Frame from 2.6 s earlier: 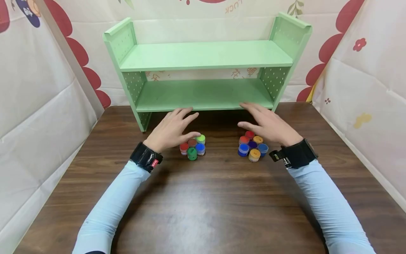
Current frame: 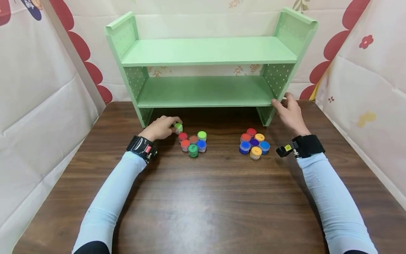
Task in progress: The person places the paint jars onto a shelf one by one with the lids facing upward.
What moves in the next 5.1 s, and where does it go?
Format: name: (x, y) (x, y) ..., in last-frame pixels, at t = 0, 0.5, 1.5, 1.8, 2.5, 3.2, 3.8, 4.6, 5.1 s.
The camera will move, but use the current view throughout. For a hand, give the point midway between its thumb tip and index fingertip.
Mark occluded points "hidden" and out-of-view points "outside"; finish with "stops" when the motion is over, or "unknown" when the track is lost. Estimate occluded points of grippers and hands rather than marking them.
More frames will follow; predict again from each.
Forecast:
paint jar with lime green lid: (178, 128) (177, 126) (177, 108) (176, 103) (177, 103) (179, 98) (156, 64) (137, 52) (138, 52)
left hand: (186, 127) (186, 124) (184, 106) (184, 101) (185, 102) (187, 97) (163, 62) (145, 47) (146, 46)

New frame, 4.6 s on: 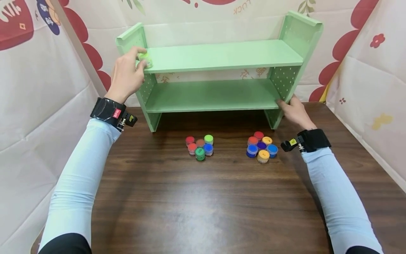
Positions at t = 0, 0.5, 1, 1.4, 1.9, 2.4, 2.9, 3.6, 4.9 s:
left hand: (152, 55) (153, 54) (151, 62) (197, 111) (200, 132) (203, 138) (200, 138) (197, 132) (198, 132)

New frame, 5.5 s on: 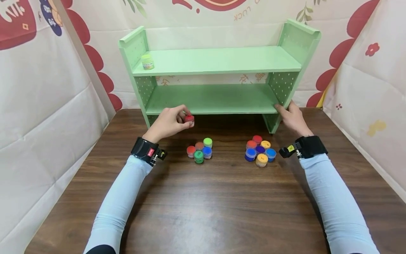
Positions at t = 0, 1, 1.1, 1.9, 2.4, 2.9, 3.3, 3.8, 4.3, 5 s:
paint jar with crimson lid: (189, 121) (175, 85) (171, 80) (164, 64) stops
left hand: (197, 120) (183, 83) (179, 77) (171, 61) (169, 59) (170, 59) (170, 61) (210, 118) (213, 138) (217, 142)

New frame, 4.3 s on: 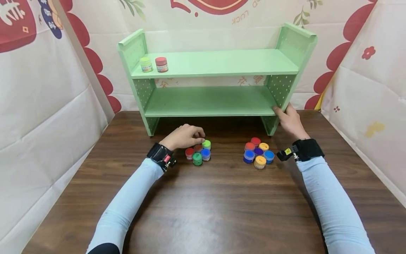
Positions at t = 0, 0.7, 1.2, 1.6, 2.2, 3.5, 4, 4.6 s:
paint jar with lime green lid: (206, 145) (207, 145) (203, 143) (203, 142) (197, 139) (197, 129) (200, 118) (181, 73)
left hand: (211, 139) (215, 143) (210, 139) (211, 140) (202, 134) (206, 128) (209, 117) (188, 73)

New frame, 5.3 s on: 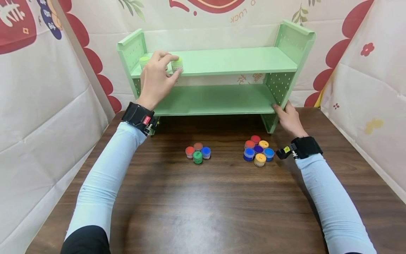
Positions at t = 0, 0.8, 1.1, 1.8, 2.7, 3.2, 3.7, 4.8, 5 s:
paint jar with bright red lid: (190, 152) (190, 152) (190, 152) (190, 152) (190, 152) (189, 153) (190, 152) (188, 139) (187, 139)
left hand: (186, 63) (185, 62) (184, 60) (204, 110) (200, 147) (199, 150) (198, 151) (195, 137) (194, 136)

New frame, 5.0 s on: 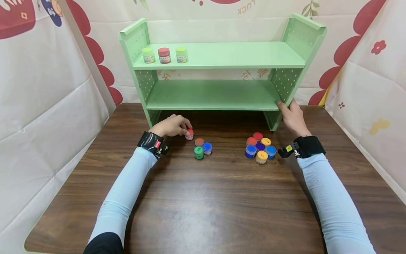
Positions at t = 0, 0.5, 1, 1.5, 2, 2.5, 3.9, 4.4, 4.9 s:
paint jar with bright red lid: (189, 134) (190, 133) (191, 133) (192, 131) (196, 121) (199, 96) (198, 56) (201, 55) (201, 54)
left hand: (196, 131) (197, 133) (198, 132) (200, 130) (204, 120) (206, 95) (208, 55) (210, 54) (213, 81)

